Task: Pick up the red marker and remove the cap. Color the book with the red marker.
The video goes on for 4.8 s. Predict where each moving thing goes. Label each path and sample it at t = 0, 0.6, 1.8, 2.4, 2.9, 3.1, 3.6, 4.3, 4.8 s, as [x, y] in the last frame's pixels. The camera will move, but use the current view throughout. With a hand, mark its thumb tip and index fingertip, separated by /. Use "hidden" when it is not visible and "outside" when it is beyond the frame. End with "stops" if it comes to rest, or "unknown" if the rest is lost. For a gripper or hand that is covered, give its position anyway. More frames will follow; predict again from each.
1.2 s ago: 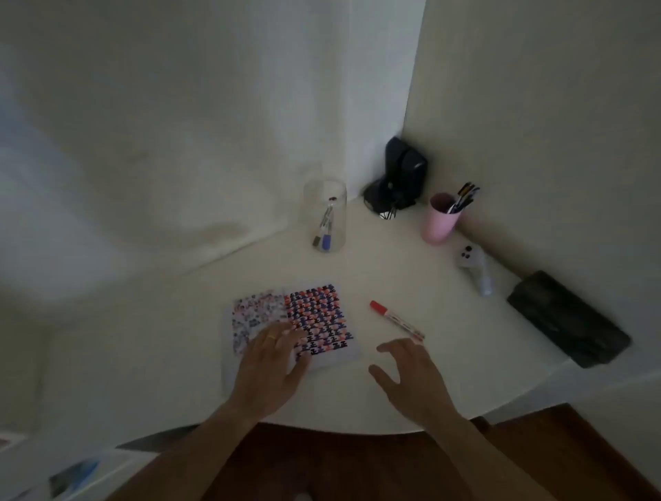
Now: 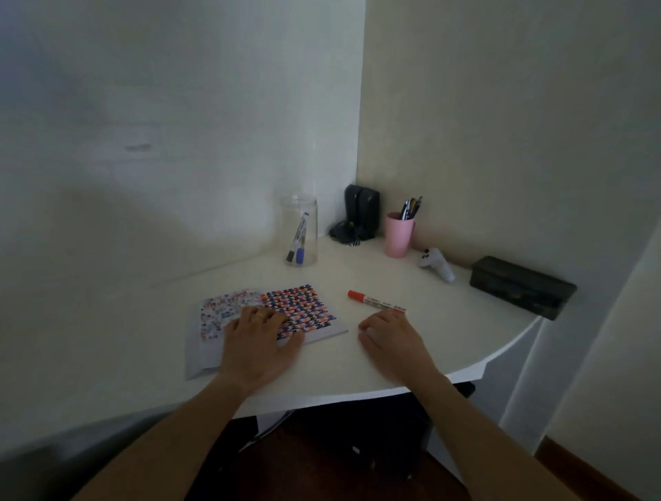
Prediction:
red marker with white barrel: [378, 304] [357, 289] [341, 276] [355, 284] [360, 298] [358, 299] [362, 298] [358, 299] [362, 295]
red marker cap: [356, 295] [341, 277] [323, 288] [310, 307] stops
left hand: [300, 332]/[284, 323] [302, 314]/[280, 312] [323, 284]/[311, 302] [313, 307]/[314, 302] stops
right hand: [362, 332]/[362, 333] [356, 289]/[354, 283] [328, 273]/[322, 285] [336, 293]/[336, 293] [342, 308]/[339, 309] [340, 309]/[337, 309] [343, 309]/[341, 309] [341, 310]/[339, 311] [346, 305]/[343, 307]

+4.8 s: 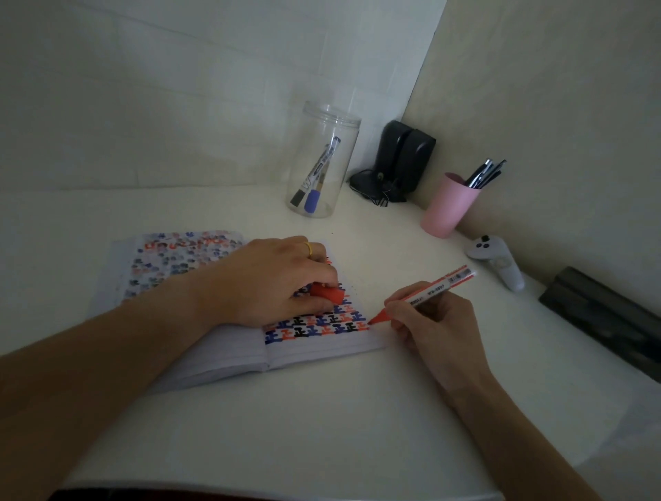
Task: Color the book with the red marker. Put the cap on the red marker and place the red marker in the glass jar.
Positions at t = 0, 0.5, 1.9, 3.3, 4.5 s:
red marker with white barrel: [423, 295] [382, 242] [340, 246] [313, 170] [313, 170]
red marker cap: [327, 293] [325, 289] [308, 260] [299, 187] [299, 187]
left hand: [340, 302]/[340, 287] [338, 287]/[329, 281] [329, 257]/[315, 263] [283, 216]/[276, 201] [311, 280]/[311, 260]
right hand: [390, 305]/[387, 307] [363, 237]/[383, 230] [362, 233]/[372, 214] [334, 97]/[332, 106] [357, 282]/[363, 275]

